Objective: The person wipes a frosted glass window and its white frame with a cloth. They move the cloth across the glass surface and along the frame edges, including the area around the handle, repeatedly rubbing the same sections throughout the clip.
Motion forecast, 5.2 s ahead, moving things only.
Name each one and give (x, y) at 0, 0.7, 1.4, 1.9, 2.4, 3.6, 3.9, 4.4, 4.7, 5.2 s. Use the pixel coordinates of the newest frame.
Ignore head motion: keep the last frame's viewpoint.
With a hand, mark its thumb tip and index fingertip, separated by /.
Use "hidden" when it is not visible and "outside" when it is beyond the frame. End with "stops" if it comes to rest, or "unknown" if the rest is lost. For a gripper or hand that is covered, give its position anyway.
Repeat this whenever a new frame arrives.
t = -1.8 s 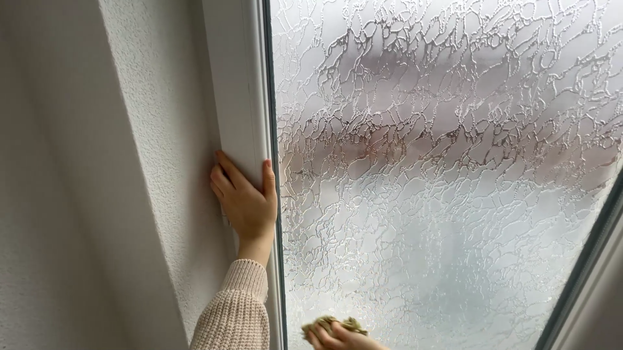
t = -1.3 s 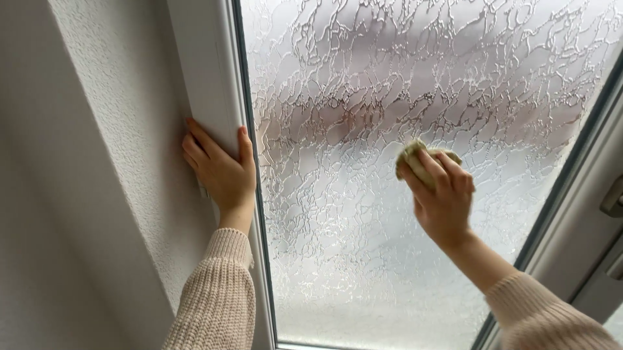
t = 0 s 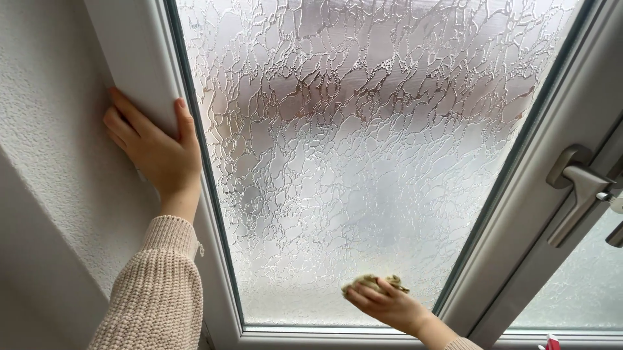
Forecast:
yellow-green cloth: (374, 286) (479, 156) (406, 219) (272, 269) (438, 283) (473, 190) (337, 191) (335, 231) (482, 193) (258, 202)
right hand: (377, 293)/(345, 295) (476, 175)/(473, 147) (389, 228)/(410, 212) (265, 290)/(242, 276) (455, 290)/(413, 300) (463, 198)/(462, 184) (331, 185)/(323, 184) (337, 244)/(321, 225) (471, 204)/(481, 183) (249, 220)/(225, 201)

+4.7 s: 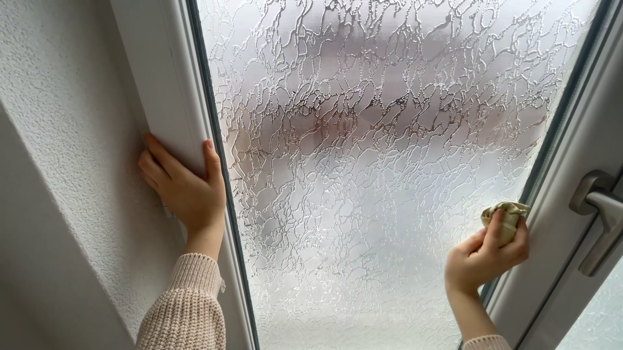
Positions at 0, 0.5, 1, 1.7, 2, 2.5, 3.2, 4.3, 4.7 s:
yellow-green cloth: (505, 220) (279, 232) (523, 176) (421, 207) (501, 107) (358, 211) (299, 131) (382, 76) (319, 171)
right hand: (494, 230)/(503, 209) (270, 251)/(248, 232) (509, 192)/(527, 164) (429, 218)/(404, 203) (478, 123)/(494, 89) (352, 232)/(322, 224) (283, 149)/(267, 123) (370, 99)/(368, 67) (310, 195)/(282, 182)

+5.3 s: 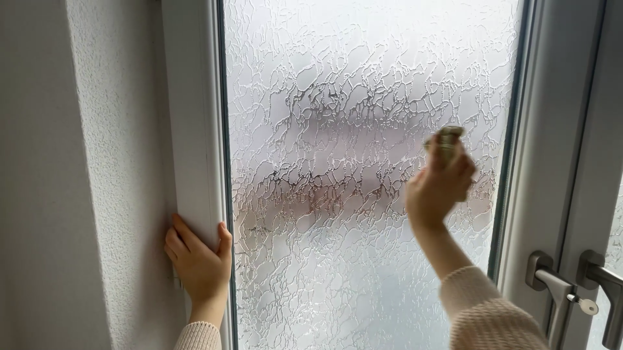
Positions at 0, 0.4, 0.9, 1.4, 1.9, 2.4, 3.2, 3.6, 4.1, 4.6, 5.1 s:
yellow-green cloth: (446, 142) (323, 221) (491, 140) (278, 100) (252, 212) (262, 328) outside outside outside outside outside
left hand: (219, 224)/(174, 217) (222, 227)/(174, 218) (221, 227)/(174, 217) (221, 227)/(174, 218) (207, 241)/(176, 221) (226, 305)/(191, 288) outside outside outside outside outside
right hand: (440, 172)/(440, 134) (320, 242)/(292, 231) (481, 162)/(485, 130) (276, 128)/(252, 97) (254, 233)/(224, 207) (254, 347)/(232, 338) outside outside outside outside outside

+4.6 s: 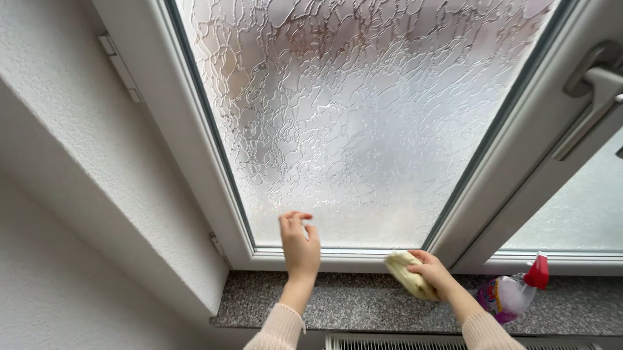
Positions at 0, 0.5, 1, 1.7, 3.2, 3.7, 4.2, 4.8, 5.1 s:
yellow-green cloth: (410, 274) (414, 251) (410, 252) (404, 242) (466, 109) outside outside (367, 26) outside
left hand: (308, 226)/(312, 218) (406, 246)/(382, 240) (409, 252)/(397, 275) (395, 239)/(391, 242) outside outside outside stops
right hand: (408, 269)/(403, 254) (428, 246)/(429, 233) (428, 246)/(431, 225) (426, 241)/(407, 231) (452, 127)/(475, 97) outside outside (355, 52)/(326, 40) outside

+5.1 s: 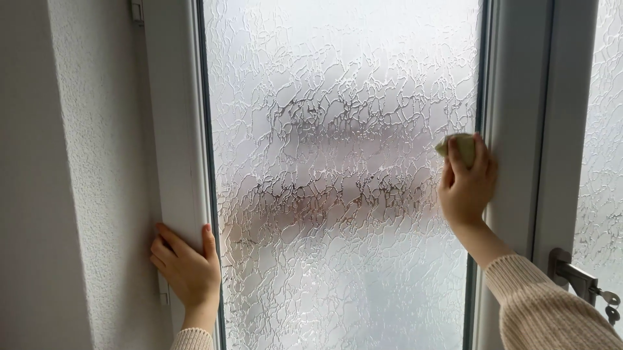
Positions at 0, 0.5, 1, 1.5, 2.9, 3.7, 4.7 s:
yellow-green cloth: (459, 150) (298, 176) (353, 106) (287, 231) outside (293, 311) (358, 327)
right hand: (449, 157)/(451, 139) (292, 193)/(272, 183) (343, 119)/(333, 96) (289, 249)/(259, 251) outside (288, 327)/(263, 315) (367, 341)/(334, 344)

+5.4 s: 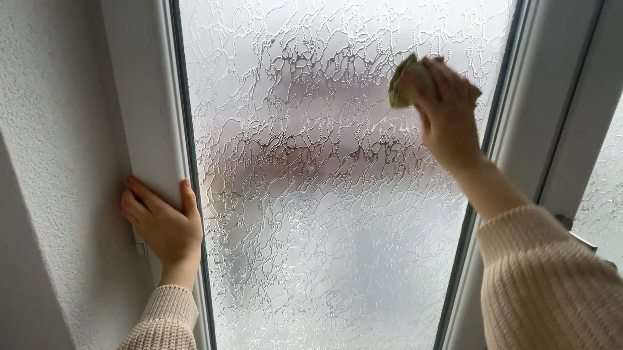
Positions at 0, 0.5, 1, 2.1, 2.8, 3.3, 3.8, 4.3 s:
yellow-green cloth: (414, 82) (413, 336) (430, 142) (428, 306) (387, 78) (473, 39) (286, 133) outside
right hand: (413, 100)/(407, 78) outside/(382, 342) (436, 154)/(430, 126) (420, 301)/(441, 288) (376, 103)/(368, 70) (457, 58)/(463, 26) (291, 154)/(250, 139) (267, 21)/outside

